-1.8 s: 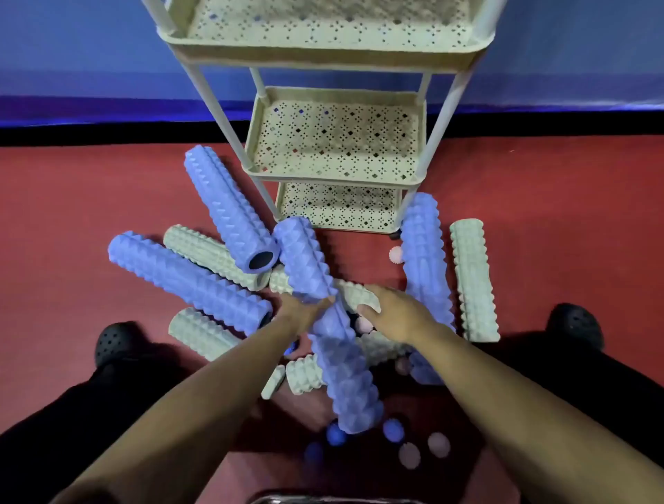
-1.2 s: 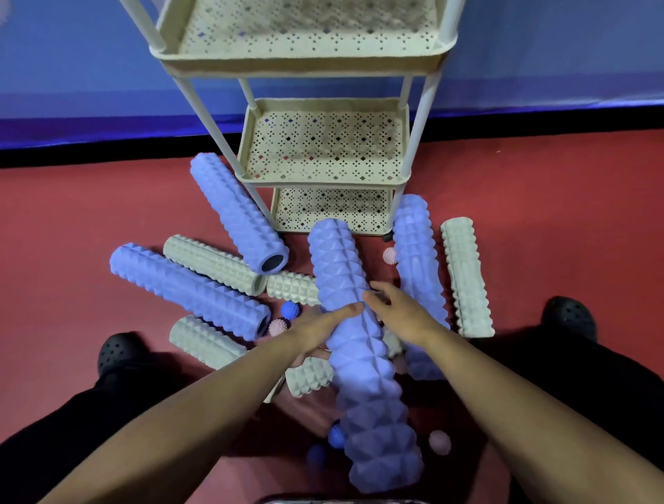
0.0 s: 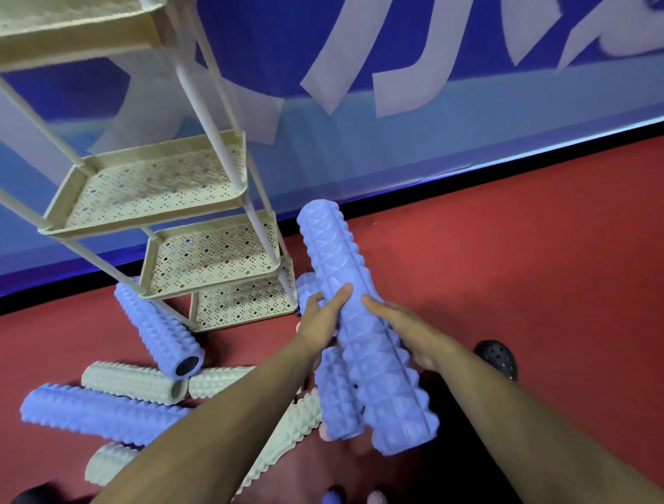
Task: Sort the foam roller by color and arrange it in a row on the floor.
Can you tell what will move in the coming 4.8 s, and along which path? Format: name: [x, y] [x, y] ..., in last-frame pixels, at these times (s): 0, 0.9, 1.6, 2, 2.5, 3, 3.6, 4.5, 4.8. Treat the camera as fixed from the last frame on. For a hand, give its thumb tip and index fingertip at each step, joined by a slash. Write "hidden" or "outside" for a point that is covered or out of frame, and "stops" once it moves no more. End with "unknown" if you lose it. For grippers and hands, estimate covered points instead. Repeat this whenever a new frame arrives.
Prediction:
long blue foam roller: [363, 322] [404, 280] [401, 300] stops
long blue foam roller: [332, 369] [330, 354] [341, 349] [369, 296] [382, 285] [436, 266] [427, 283] [411, 284] [411, 284]
left hand: [352, 285]/[339, 295] [345, 315]/[313, 309] [350, 326]/[333, 341] [378, 283]/[369, 287] [385, 274]/[381, 273] [370, 292]/[357, 292] [357, 304]/[346, 301] [154, 368]/[140, 371] [156, 357]/[145, 365]
right hand: [359, 299]/[349, 307] [395, 281]/[411, 279] [393, 295]/[408, 286] [367, 288]/[368, 285] [383, 290]/[385, 283] [428, 273]/[449, 261] [425, 288]/[443, 279] [227, 335]/[241, 308] [205, 344]/[215, 318]

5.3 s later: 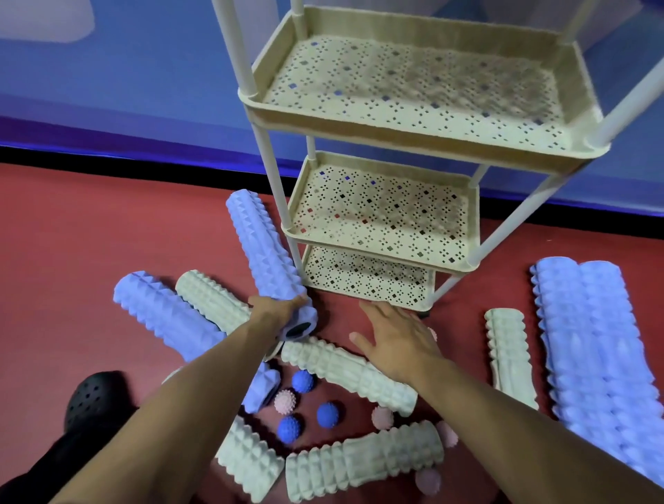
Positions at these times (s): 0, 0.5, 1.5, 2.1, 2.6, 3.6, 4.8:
long blue foam roller: [269, 262] [232, 311] outside outside outside [629, 351] [631, 353]
left hand: [309, 295]/[263, 304] [249, 331]/[232, 350] unknown
right hand: [351, 329]/[362, 296] [346, 341]/[363, 298] outside outside outside [618, 343]/[658, 343] [313, 359]/[323, 332]

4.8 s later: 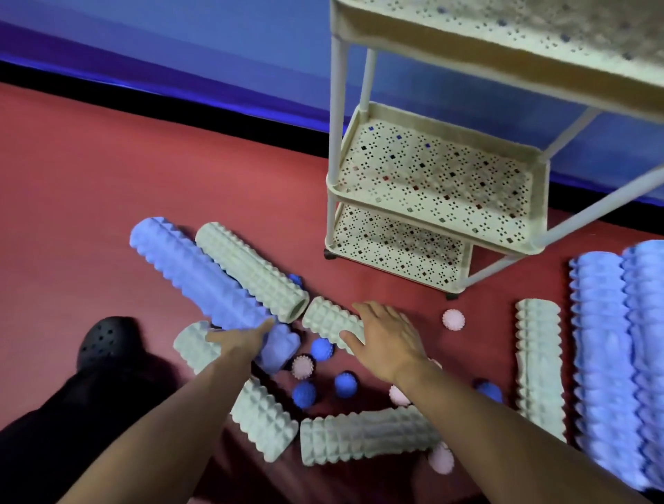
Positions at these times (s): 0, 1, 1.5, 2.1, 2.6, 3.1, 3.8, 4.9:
long blue foam roller: [211, 289] [195, 397] hidden hidden outside [572, 358] [568, 342] [553, 337]
left hand: [268, 315]/[228, 332] [288, 411]/[298, 434] unknown
right hand: [344, 329]/[355, 302] [393, 397]/[412, 325] unknown

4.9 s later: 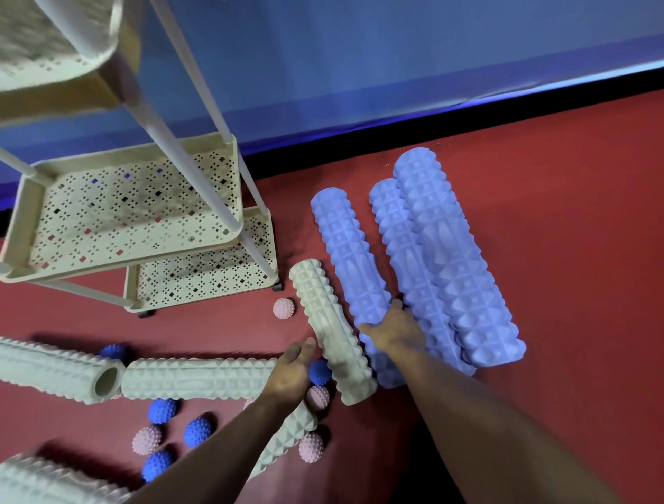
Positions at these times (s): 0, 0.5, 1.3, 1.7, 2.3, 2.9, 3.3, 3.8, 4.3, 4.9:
long blue foam roller: [359, 281] [374, 277] [373, 292] stops
short white foam roller: [278, 439] [278, 439] [278, 439] [245, 452] [244, 457] outside hidden hidden hidden [424, 441]
left hand: [313, 339]/[321, 348] [312, 340]/[321, 348] outside/[141, 469] outside/[164, 477] outside/[193, 473] outside unknown
right hand: [361, 323]/[395, 306] [375, 316]/[403, 307] [262, 474]/[283, 416] [230, 490]/[251, 432] [225, 486]/[244, 440] outside unknown

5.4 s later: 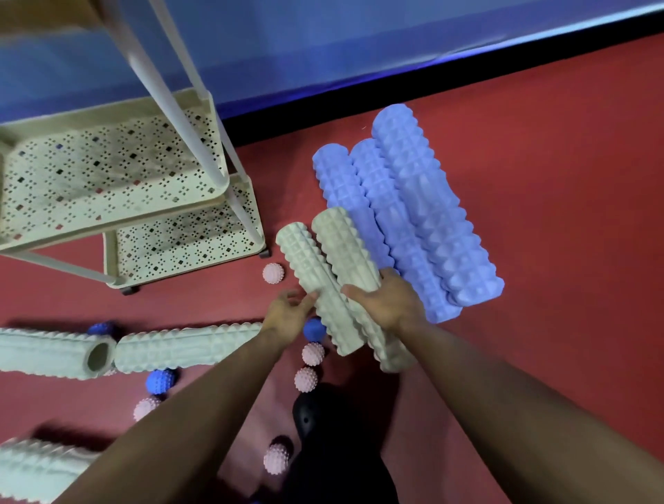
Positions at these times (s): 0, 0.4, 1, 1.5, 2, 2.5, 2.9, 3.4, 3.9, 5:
short white foam roller: [319, 287] [323, 287] [309, 298] [316, 306] [327, 318] [405, 342] [444, 392] [431, 379] [447, 383] [447, 383]
short white foam roller: [365, 288] [376, 287] [421, 404] [438, 387] [423, 348] [432, 344] stops
short white foam roller: [190, 347] [190, 347] [190, 347] [190, 347] [190, 347] [190, 347] [190, 347] [190, 347] [194, 346] [365, 333]
left hand: [319, 291]/[304, 296] [343, 282]/[327, 294] [326, 309]/[309, 303] [338, 324]/[320, 309] [346, 339]/[330, 321] [412, 377]/[411, 340] [344, 341]/[341, 325] [292, 347]/[288, 337] [213, 361]/[202, 325] [373, 352]/[377, 314]
right hand: [342, 286]/[369, 282] [360, 282]/[384, 282] [399, 394]/[414, 396] [428, 364]/[425, 387] [418, 350]/[414, 364] [404, 341]/[393, 336] [438, 380]/[438, 405] [429, 374]/[431, 384] [281, 342]/[295, 320] [359, 321]/[344, 322]

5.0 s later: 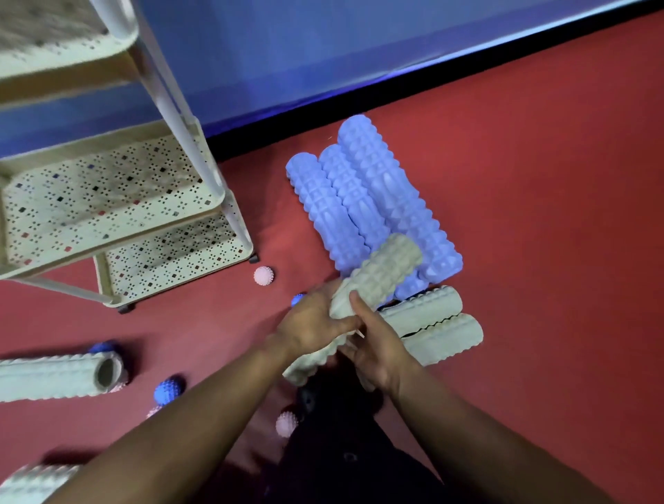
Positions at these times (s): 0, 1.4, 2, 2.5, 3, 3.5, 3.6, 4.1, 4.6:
short white foam roller: [353, 307] [424, 337] stops
short white foam roller: [54, 376] [54, 376] [45, 378] [11, 391] [97, 315] [325, 218] [367, 220] [450, 282] [437, 385]
left hand: [362, 319]/[360, 290] [203, 336]/[195, 327] [85, 349]/[92, 362] outside outside [452, 55]/[298, 162] [586, 38]/[456, 138] [509, 278]/[499, 243] [380, 284]/[382, 265]
right hand: [347, 296]/[333, 302] [292, 313]/[301, 292] [193, 332]/[190, 299] [139, 345]/[126, 299] outside [373, 359]/[388, 271] [443, 319]/[446, 257] [514, 292]/[503, 284] [457, 373]/[451, 391]

